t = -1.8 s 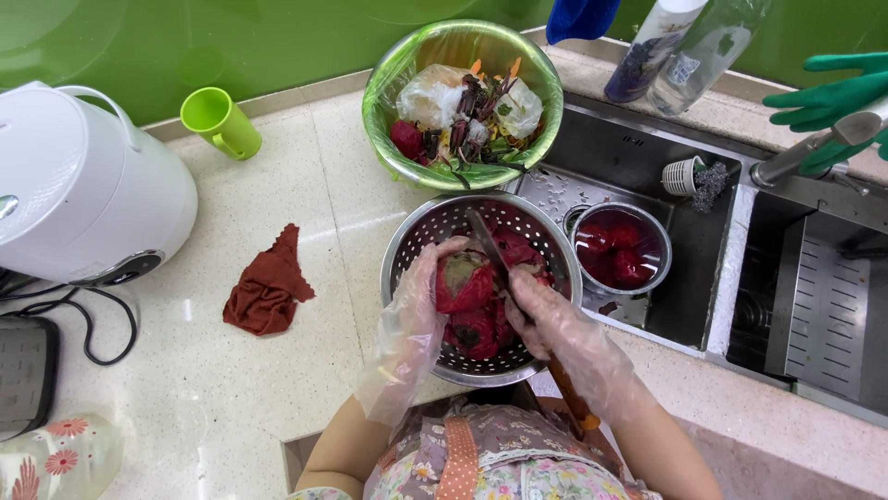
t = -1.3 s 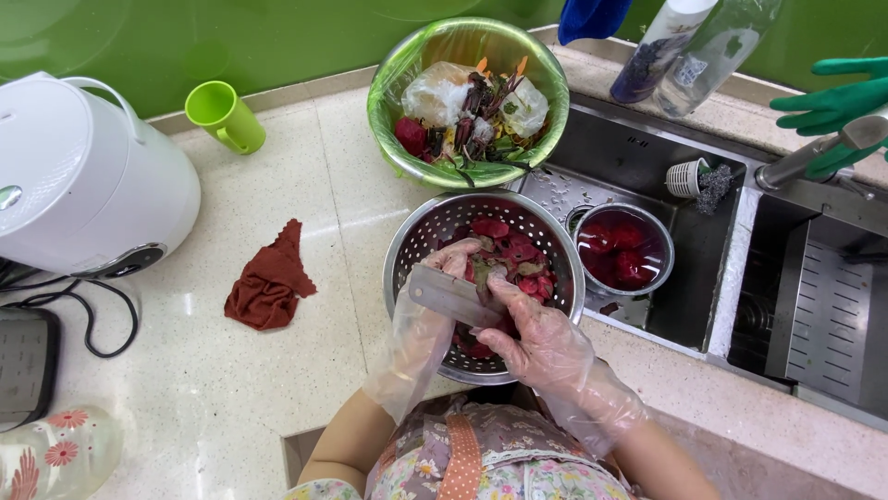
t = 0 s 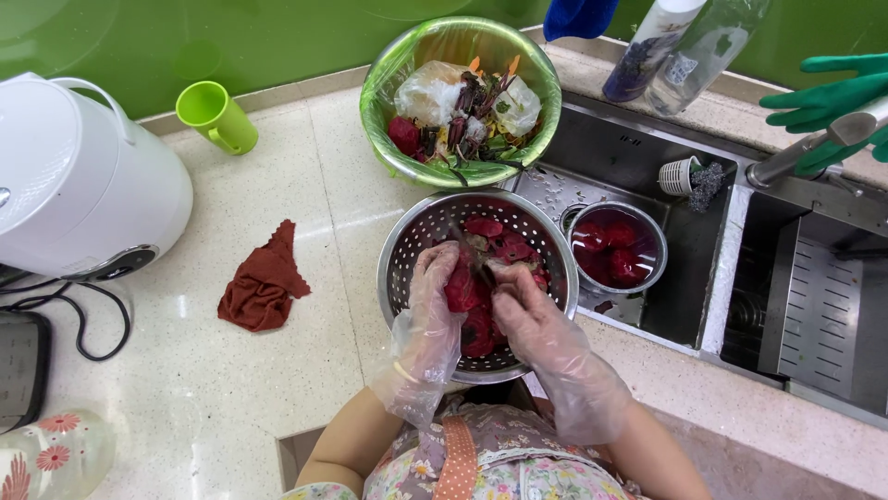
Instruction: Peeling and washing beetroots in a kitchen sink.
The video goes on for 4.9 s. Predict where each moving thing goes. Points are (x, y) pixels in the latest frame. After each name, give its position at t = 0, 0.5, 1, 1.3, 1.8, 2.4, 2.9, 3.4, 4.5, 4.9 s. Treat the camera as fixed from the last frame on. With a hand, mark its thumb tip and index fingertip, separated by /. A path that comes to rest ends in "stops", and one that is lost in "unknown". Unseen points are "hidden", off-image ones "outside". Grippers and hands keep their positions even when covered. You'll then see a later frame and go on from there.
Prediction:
kitchen knife with wooden handle: (493, 289) (485, 317) (483, 306) (492, 302) (509, 288) (498, 304) (535, 299) (490, 319) (489, 324) (487, 310)
left hand: (465, 263)/(460, 248) (447, 263)/(455, 243) (443, 266)/(452, 250) (462, 279)/(457, 259) (486, 280)/(473, 260) (465, 281)/(467, 257) (436, 253)/(462, 247) (471, 311)/(442, 252) (438, 265)/(449, 242) (440, 271)/(441, 243)
right hand: (496, 300)/(490, 278) (482, 342)/(489, 270) (476, 332)/(481, 283) (490, 321)/(489, 264) (507, 301)/(491, 268) (485, 314)/(490, 263) (543, 264)/(523, 266) (486, 343)/(488, 284) (485, 344)/(498, 272) (479, 333)/(487, 273)

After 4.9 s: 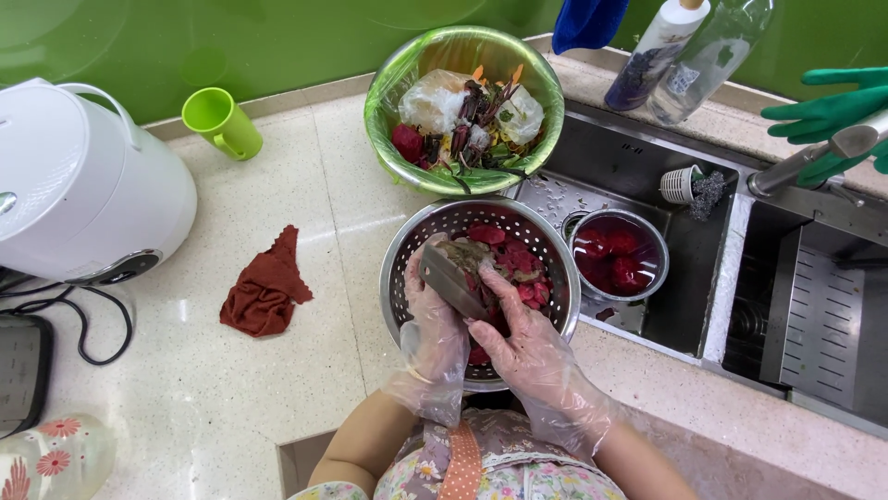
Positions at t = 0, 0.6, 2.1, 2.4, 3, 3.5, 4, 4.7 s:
kitchen knife with wooden handle: (484, 310) (485, 308) (530, 290) (499, 320) (502, 312) (522, 285) (521, 304) (506, 314)
beetroot: (462, 267) (462, 271) (456, 278) (475, 273) (468, 283) (489, 300) (469, 278) (476, 285)
left hand: (438, 271)/(439, 243) (440, 267)/(441, 252) (429, 245)/(443, 248) (446, 249)/(466, 245) (443, 248)/(450, 245) (478, 261)/(486, 252) (443, 236)/(457, 248) (460, 266)/(481, 259)
right hand: (476, 332)/(485, 273) (475, 316)/(480, 255) (534, 287)/(528, 261) (485, 341)/(508, 269) (500, 338)/(486, 287) (528, 288)/(505, 254) (513, 311)/(518, 251) (500, 333)/(503, 262)

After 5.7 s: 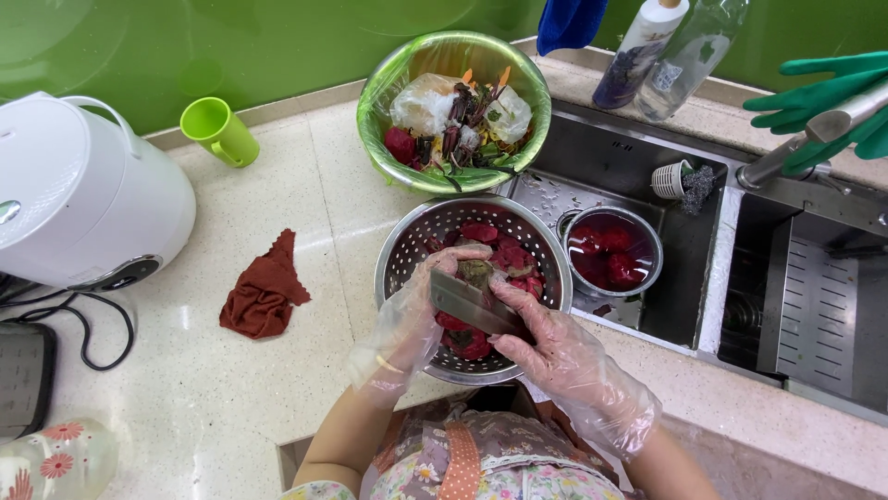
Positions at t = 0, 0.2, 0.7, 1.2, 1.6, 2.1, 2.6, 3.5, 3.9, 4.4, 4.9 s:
kitchen knife with wooden handle: (506, 321) (506, 319) (510, 279) (488, 324) (493, 325) (493, 290) (497, 323) (497, 299) (530, 294) (488, 320) (492, 310)
left hand: (449, 259)/(479, 247) (440, 266)/(480, 260) (441, 240)/(469, 248) (454, 283)/(473, 256) (471, 284)/(489, 266) (452, 292)/(471, 261) (449, 268)/(457, 236) (456, 250)/(466, 241) (434, 252)/(455, 234) (439, 265)/(442, 236) (466, 278)/(470, 241)
right hand: (499, 340)/(495, 286) (498, 342)/(496, 272) (517, 288)/(501, 264) (493, 350)/(492, 283) (501, 354)/(493, 296) (489, 314)/(496, 278) (492, 349)/(492, 278) (489, 319)/(489, 261) (534, 270)/(516, 248) (480, 338)/(486, 275) (487, 327)/(490, 263)

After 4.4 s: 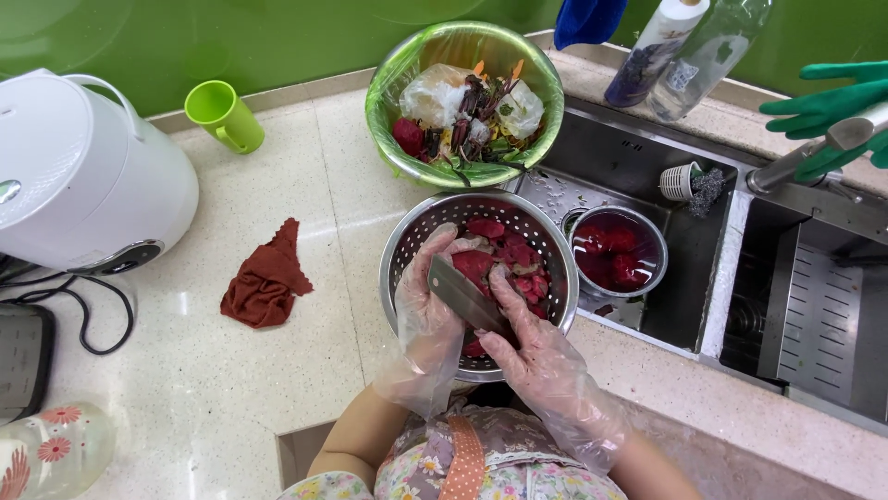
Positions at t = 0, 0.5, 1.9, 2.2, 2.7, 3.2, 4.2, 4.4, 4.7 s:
kitchen knife with wooden handle: (495, 321) (499, 310) (495, 312) (491, 295) (529, 282) (497, 312) (550, 315) (509, 314) (502, 313)
left hand: (449, 263)/(452, 233) (476, 277)/(482, 240) (454, 271)/(475, 238) (453, 264)/(473, 233) (426, 230)/(469, 229) (449, 246)/(480, 237) (447, 242)/(471, 235) (452, 253)/(467, 236) (456, 260)/(472, 244)
right hand: (487, 339)/(495, 275) (495, 328)/(499, 262) (497, 336)/(496, 281) (493, 320)/(495, 270) (535, 287)/(532, 250) (495, 333)/(501, 269) (562, 284)/(519, 284) (510, 330)/(506, 268) (498, 329)/(498, 275)

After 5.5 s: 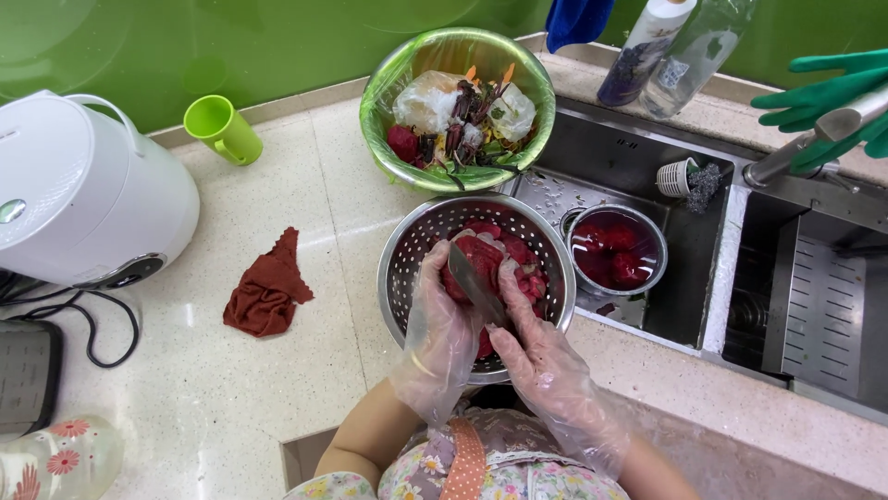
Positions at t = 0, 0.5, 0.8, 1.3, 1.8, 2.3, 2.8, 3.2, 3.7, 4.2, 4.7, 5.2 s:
kitchen knife with wooden handle: (497, 314) (528, 300) (521, 296) (492, 319) (510, 313) (483, 305) (517, 292) (489, 312) (539, 313) (517, 301) (509, 313) (499, 298)
beetroot: (472, 271) (465, 273) (476, 262) (477, 274) (473, 288) (466, 279) (462, 280) (468, 282) (459, 263) (472, 262) (478, 264) (462, 287)
left hand: (459, 265)/(460, 241) (437, 245)/(447, 236) (448, 250)/(462, 232) (459, 262)/(474, 241) (456, 266)/(478, 240) (446, 280)/(445, 243) (433, 261)/(452, 242) (449, 271)/(457, 252) (426, 237)/(460, 235) (440, 243)/(469, 236) (445, 247)/(479, 246) (467, 277)/(459, 250)
right hand: (496, 336)/(504, 275) (535, 291)/(514, 263) (525, 310)/(511, 266) (485, 340)/(499, 276) (508, 326)/(507, 262) (489, 320)/(488, 280) (523, 305)/(515, 260) (483, 327)/(488, 281) (542, 279)/(524, 292) (520, 309)/(506, 269) (503, 327)/(511, 268) (487, 310)/(501, 265)

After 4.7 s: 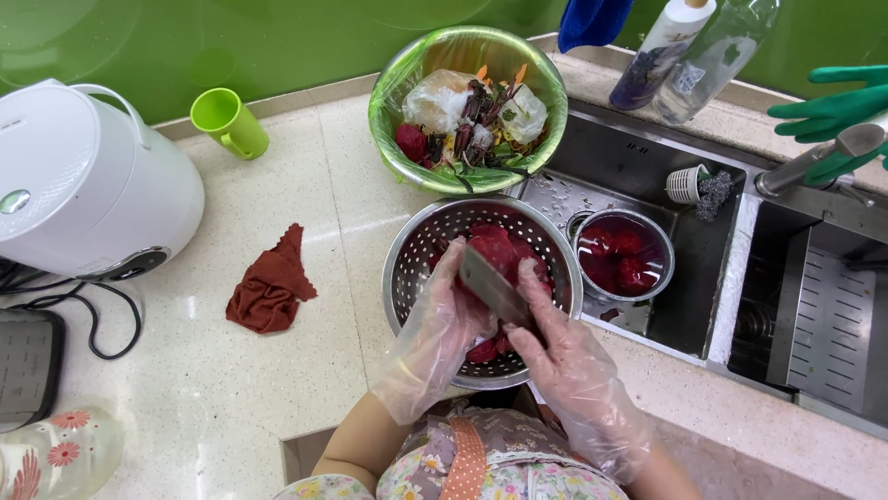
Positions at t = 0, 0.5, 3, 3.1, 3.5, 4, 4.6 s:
kitchen knife with wooden handle: (520, 314) (509, 299) hidden hidden hidden hidden hidden
beetroot: (490, 264) (472, 287) hidden hidden hidden hidden hidden
steel colander: (483, 292) (483, 292) (340, 141) (379, 71) (449, 42) outside outside
pile of beetroot peels: (497, 312) (497, 312) (336, 158) (363, 94) (449, 119) (437, 111) (437, 111)
left hand: (457, 246)/(491, 245) (478, 276)/(469, 248) (327, 298)/(346, 256) (355, 192)/(329, 173) (390, 120)/(356, 80) (384, 100)/(340, 54) (376, 60)/(332, 10)
right hand: (513, 328)/(523, 268) (497, 310)/(512, 265) (536, 144)/(531, 88) (491, 128)/(482, 55) (467, 101)/(462, 58) (423, 70)/(421, 43) (432, 58)/(447, 45)

